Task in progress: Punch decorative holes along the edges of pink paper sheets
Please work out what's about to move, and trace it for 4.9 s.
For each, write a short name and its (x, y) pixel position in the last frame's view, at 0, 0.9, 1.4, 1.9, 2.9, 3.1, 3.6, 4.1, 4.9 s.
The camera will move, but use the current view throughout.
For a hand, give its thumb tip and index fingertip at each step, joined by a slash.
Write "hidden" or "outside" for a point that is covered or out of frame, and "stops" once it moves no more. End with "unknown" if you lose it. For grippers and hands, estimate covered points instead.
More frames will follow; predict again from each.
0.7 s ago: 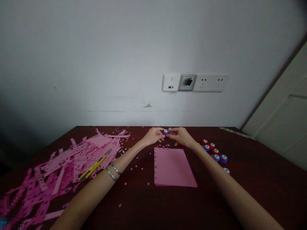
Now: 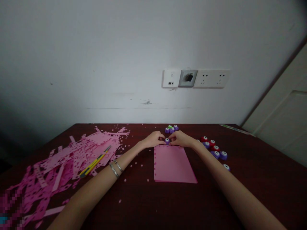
light pink paper sheet: (173, 164) (173, 163) (173, 164) (172, 162) (169, 163) (168, 162) (168, 161) (167, 160) (167, 158)
left hand: (167, 144)/(167, 142) (159, 150)/(158, 146) (158, 147)/(156, 146) (158, 146)/(156, 145) (154, 147)/(152, 147) (153, 146)/(151, 146) (154, 145)/(151, 146) stops
right hand: (171, 144)/(172, 145) (176, 149)/(174, 146) (176, 149)/(174, 147) (175, 147)/(174, 147) (176, 145)/(175, 147) (176, 145)/(175, 147) (176, 143)/(174, 147) stops

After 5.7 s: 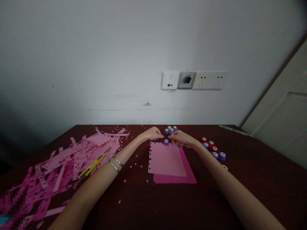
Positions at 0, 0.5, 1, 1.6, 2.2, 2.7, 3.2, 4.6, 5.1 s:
purple craft punch: (166, 142) (166, 143) (166, 143) (166, 143) (166, 142) (168, 141) (181, 138) hidden hidden
light pink paper sheet: (166, 159) (166, 159) (166, 159) (166, 159) (167, 159) (167, 160) (168, 161) (172, 163) (172, 163)
left hand: (164, 137)/(159, 139) (168, 142)/(163, 140) (165, 144)/(162, 140) (164, 139)/(163, 138) (182, 193)/(178, 166) (179, 188)/(180, 170) (179, 186)/(182, 172) (166, 134)/(165, 133) (166, 133)/(166, 132)
right hand: (168, 137)/(173, 142) (168, 142)/(172, 144) (168, 141)/(174, 146) (168, 139)/(173, 142) (167, 145)/(165, 138) (169, 143)/(168, 138) (182, 139)/(182, 135) (174, 132)/(174, 134) (176, 135)/(174, 137)

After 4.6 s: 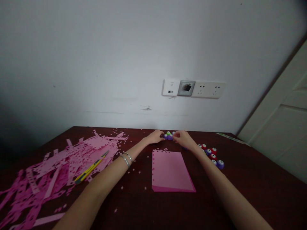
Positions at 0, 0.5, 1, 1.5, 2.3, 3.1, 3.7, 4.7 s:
purple craft punch: (166, 137) (165, 136) (166, 138) (168, 145) (166, 147) stops
light pink paper sheet: (171, 169) (171, 169) (171, 169) (171, 169) (170, 169) (167, 168) (164, 168) (162, 164)
left hand: (165, 140)/(164, 138) (165, 139)/(165, 137) (165, 140)/(165, 139) (167, 148)/(168, 146) (155, 153)/(154, 151) (150, 149)/(150, 149) (147, 150)/(146, 151) (147, 148)/(146, 148)
right hand: (173, 137)/(173, 139) (175, 141)/(173, 143) (173, 141)/(171, 140) (172, 149)/(170, 147) (176, 155)/(175, 153) (176, 153)/(176, 154) (175, 151)/(174, 153) (175, 149)/(174, 152)

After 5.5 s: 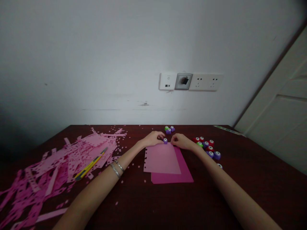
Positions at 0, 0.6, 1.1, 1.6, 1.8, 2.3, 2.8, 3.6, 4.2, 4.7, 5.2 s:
left hand: (163, 143)/(166, 137) (160, 143)/(160, 140) (158, 145)/(155, 142) (165, 145)/(165, 140) (162, 140)/(163, 136) (166, 140)/(161, 141) (164, 142)/(162, 142) (163, 141)/(162, 143) (176, 171)/(169, 150) (166, 138)/(162, 144) (165, 142)/(163, 145)
right hand: (172, 142)/(172, 145) (171, 142)/(171, 144) (171, 141)/(171, 143) (170, 136)/(171, 139) (168, 137)/(171, 141) (167, 140)/(171, 142) (167, 140)/(174, 143) (167, 141)/(173, 143) (167, 143)/(166, 139) (167, 136)/(171, 140) (165, 139)/(172, 147)

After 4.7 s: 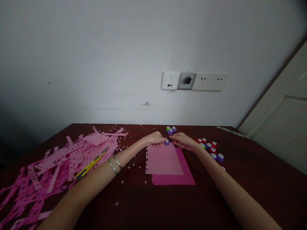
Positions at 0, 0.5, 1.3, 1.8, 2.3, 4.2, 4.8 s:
left hand: (167, 139)/(163, 145) (166, 142)/(164, 146) (168, 144)/(166, 148) (166, 142)/(161, 142) (167, 146)/(162, 142) (171, 140)/(162, 142) (169, 136)/(161, 141)
right hand: (169, 137)/(173, 141) (166, 139)/(174, 147) (166, 141)/(173, 148) (168, 140)/(177, 145) (167, 142)/(175, 143) (165, 143)/(174, 142) (165, 139)/(174, 142)

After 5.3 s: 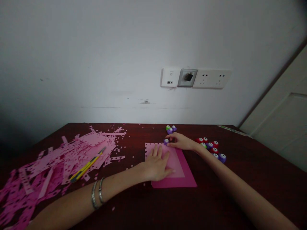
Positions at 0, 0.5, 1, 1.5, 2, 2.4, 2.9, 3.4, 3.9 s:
purple craft punch: (166, 142) (166, 141) (173, 138) (181, 136) stops
right hand: (168, 144)/(166, 138) (168, 144)/(166, 140) (174, 140)/(171, 137) (182, 138)/(180, 136) (184, 140)/(180, 134) (179, 129)/(178, 129) (177, 130)/(177, 132) (176, 130)/(177, 132) (170, 133)/(168, 132)

